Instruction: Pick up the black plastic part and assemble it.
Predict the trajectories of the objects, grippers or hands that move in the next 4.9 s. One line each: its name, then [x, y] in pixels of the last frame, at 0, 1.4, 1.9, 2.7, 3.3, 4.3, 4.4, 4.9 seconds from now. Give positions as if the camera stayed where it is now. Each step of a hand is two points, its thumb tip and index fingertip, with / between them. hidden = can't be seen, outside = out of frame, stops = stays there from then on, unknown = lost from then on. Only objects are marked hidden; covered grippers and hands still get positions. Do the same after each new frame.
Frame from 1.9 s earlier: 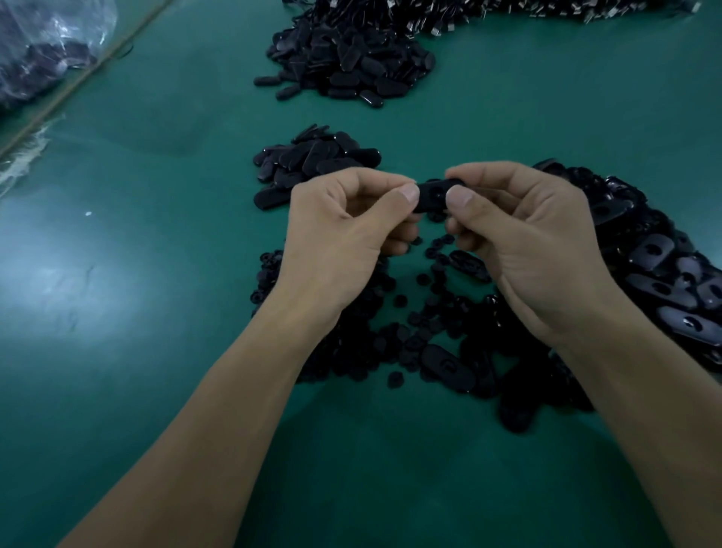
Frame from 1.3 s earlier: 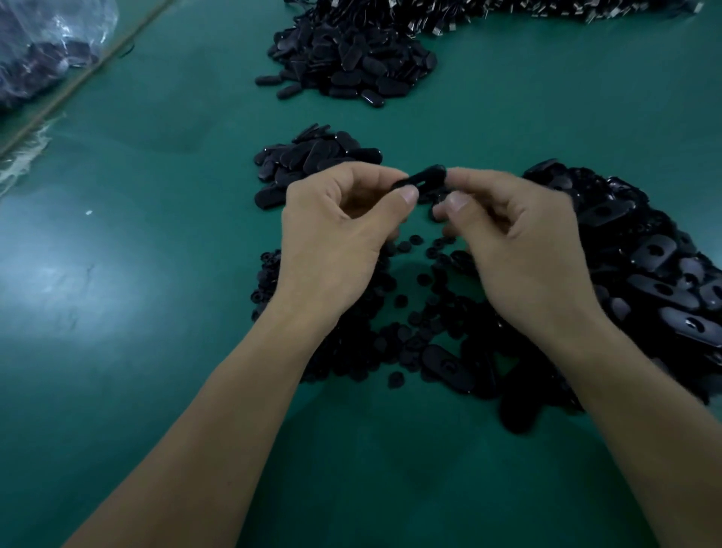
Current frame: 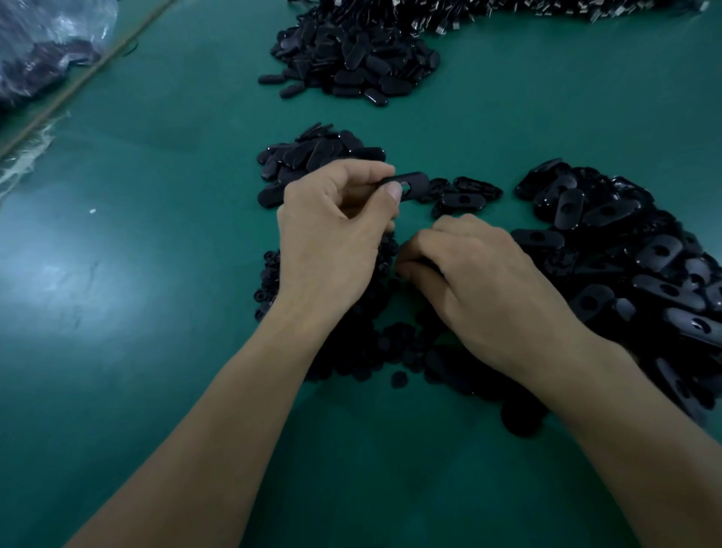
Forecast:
black oval plastic shell: [404, 186] [409, 205] [421, 215] [432, 214] [412, 222] [420, 207] [421, 209] [426, 212]
small round black button: [399, 271] [426, 215] [434, 214] hidden hidden hidden hidden hidden
left hand: [392, 187]/[395, 174] [402, 202]/[404, 189] [416, 216]/[425, 197] [426, 222]/[433, 202] [419, 224]/[426, 205] [425, 216]/[414, 190] [425, 218]/[413, 190] [425, 216]/[421, 192]
right hand: [403, 258]/[407, 267] [432, 213]/[426, 218] [439, 217]/[432, 201] [441, 219]/[474, 211] [439, 227]/[449, 242] [427, 214]/[434, 202] [426, 214]/[435, 201] [435, 213]/[438, 207]

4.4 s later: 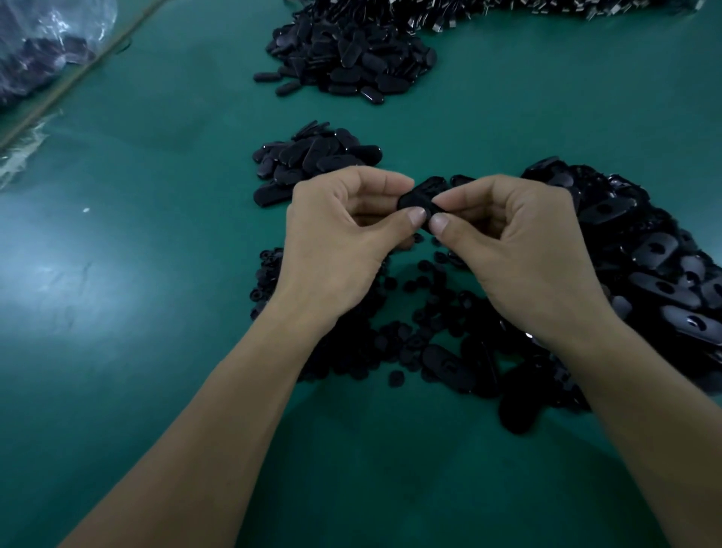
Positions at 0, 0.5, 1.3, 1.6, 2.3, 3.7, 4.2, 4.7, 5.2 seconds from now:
black oval plastic shell: [420, 207] [425, 210] [342, 163] [342, 167] stops
black oval plastic shell: hidden hidden [515, 235] [520, 236] [477, 210] [431, 193] [442, 203] [436, 193] [399, 188]
left hand: [423, 216]/[412, 189] [423, 215]/[420, 190] [327, 154]/[337, 139] [330, 160]/[334, 145] [435, 215]/[436, 207] [430, 189]/[426, 186] [430, 205]/[430, 193] [413, 192]/[419, 193] [387, 193]/[391, 174]
right hand: [425, 212]/[434, 200] [433, 211]/[437, 205] [503, 228]/[512, 217] [491, 233]/[513, 215] [448, 188]/[450, 200] [442, 197]/[428, 188] [458, 198]/[451, 191] [464, 185]/[460, 176] [424, 248]/[430, 236]

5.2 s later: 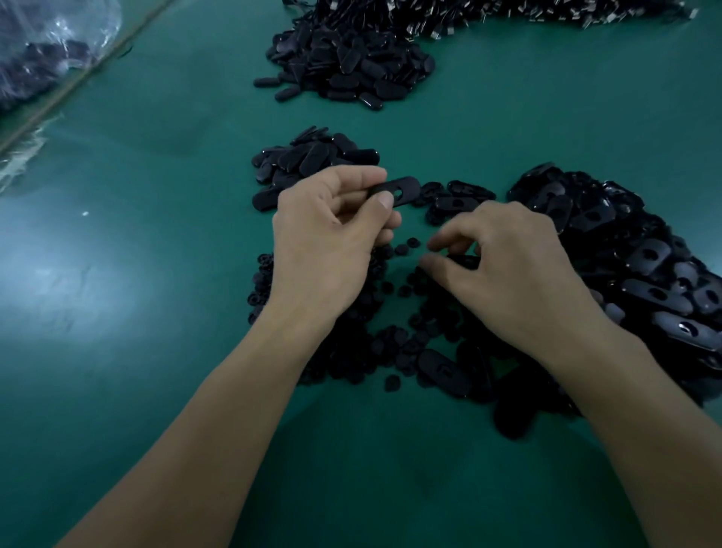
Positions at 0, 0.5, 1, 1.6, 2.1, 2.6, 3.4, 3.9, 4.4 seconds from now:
black oval plastic shell: [396, 192] [400, 195] [399, 201] [405, 206] [404, 208] [407, 206] [432, 214] stops
small round black button: hidden hidden hidden [446, 240] [435, 212] [437, 210] [438, 208] hidden hidden
left hand: [384, 197]/[388, 178] [390, 197]/[396, 180] [386, 198]/[392, 186] [392, 203]/[396, 189] [389, 204]/[395, 187] [391, 204]/[401, 191] [419, 213]/[427, 198] [422, 216]/[433, 197] [420, 221]/[432, 205]
right hand: [420, 251]/[428, 240] [433, 262]/[429, 251] [446, 247]/[435, 245] [457, 225]/[443, 244] [444, 210]/[435, 207] [440, 212]/[435, 199] [440, 209]/[438, 200] [440, 205]/[435, 196] [434, 216]/[431, 208]

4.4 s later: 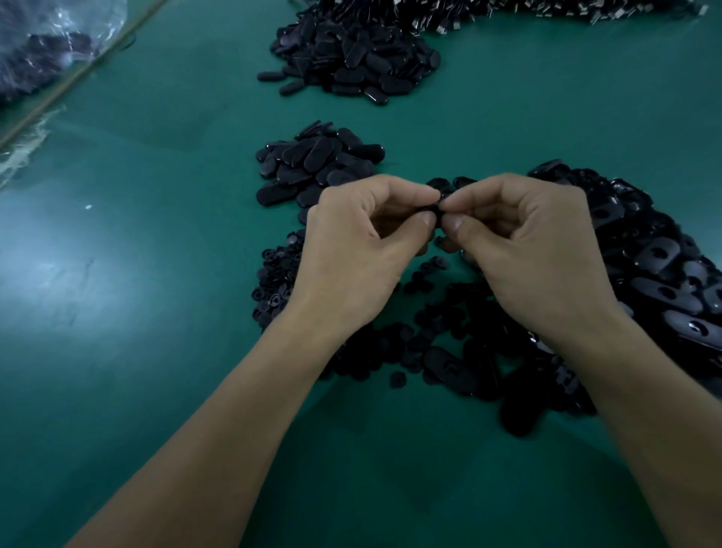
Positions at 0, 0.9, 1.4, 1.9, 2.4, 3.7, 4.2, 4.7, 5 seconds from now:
black oval plastic shell: [435, 212] [432, 206] [424, 199] [433, 206] [432, 219] [430, 212] [435, 213] [432, 217] [408, 227]
left hand: [426, 219]/[438, 203] [421, 217]/[436, 189] [414, 211]/[418, 186] [425, 219]/[434, 191] [424, 232]/[440, 211] [428, 225]/[431, 203] [430, 229]/[436, 202] [423, 229]/[439, 210] [412, 232]/[424, 215]
right hand: [440, 214]/[438, 205] [436, 211]/[444, 194] [445, 203]/[437, 198] [441, 209]/[463, 202] [441, 224]/[472, 226] [437, 226]/[437, 220] [442, 211]/[444, 206] [438, 226]/[450, 224] [432, 236]/[433, 226]

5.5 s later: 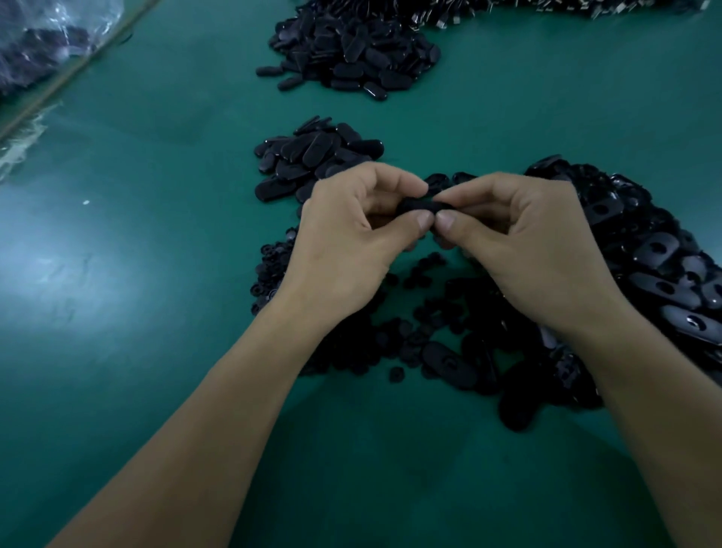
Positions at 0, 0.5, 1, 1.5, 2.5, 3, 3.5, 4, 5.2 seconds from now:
black oval plastic shell: [425, 207] [427, 213] [424, 210] [354, 156] hidden hidden hidden hidden hidden
black oval plastic shell: hidden hidden hidden hidden [448, 198] [423, 201] [405, 193] [393, 186] [415, 197]
small round black button: hidden hidden hidden hidden hidden hidden [435, 241] [434, 246] [436, 201]
left hand: [426, 219]/[424, 195] [430, 227]/[427, 203] [424, 223]/[420, 205] [351, 156]/[347, 132] [407, 170]/[415, 194] [404, 195]/[401, 188] [384, 189]/[391, 176] [376, 186]/[381, 177] [400, 201]/[404, 186]
right hand: [433, 214]/[431, 199] [432, 219]/[439, 211] [431, 215]/[436, 205] [460, 233]/[462, 222] [445, 202]/[456, 188] [444, 208]/[453, 179] [443, 240]/[431, 233] [442, 245]/[427, 232] [439, 198]/[438, 187]

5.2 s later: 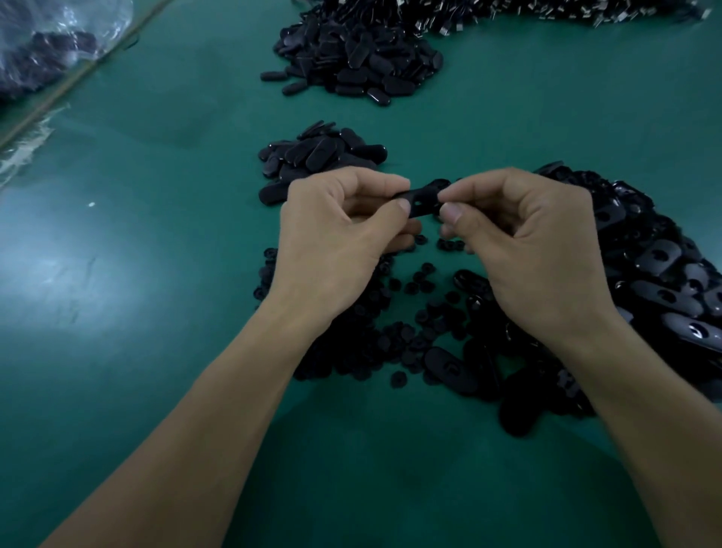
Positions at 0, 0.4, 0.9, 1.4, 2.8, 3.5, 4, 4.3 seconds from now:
black oval plastic shell: [419, 202] [432, 206] [434, 205] [424, 215] [420, 219] [409, 198] [334, 150] [324, 153]
left hand: [403, 206]/[408, 192] [422, 217]/[430, 200] [420, 219]/[428, 202] [419, 226]/[432, 210] [421, 224]/[419, 204] [404, 192]/[405, 173] [331, 148]/[329, 136] [333, 142]/[335, 144]
right hand: [442, 204]/[441, 194] [439, 200]/[438, 195] [436, 208]/[460, 193] [439, 224]/[455, 231] [426, 225]/[432, 216] [461, 208]/[440, 187] [474, 229]/[486, 199] [490, 237]/[487, 218]

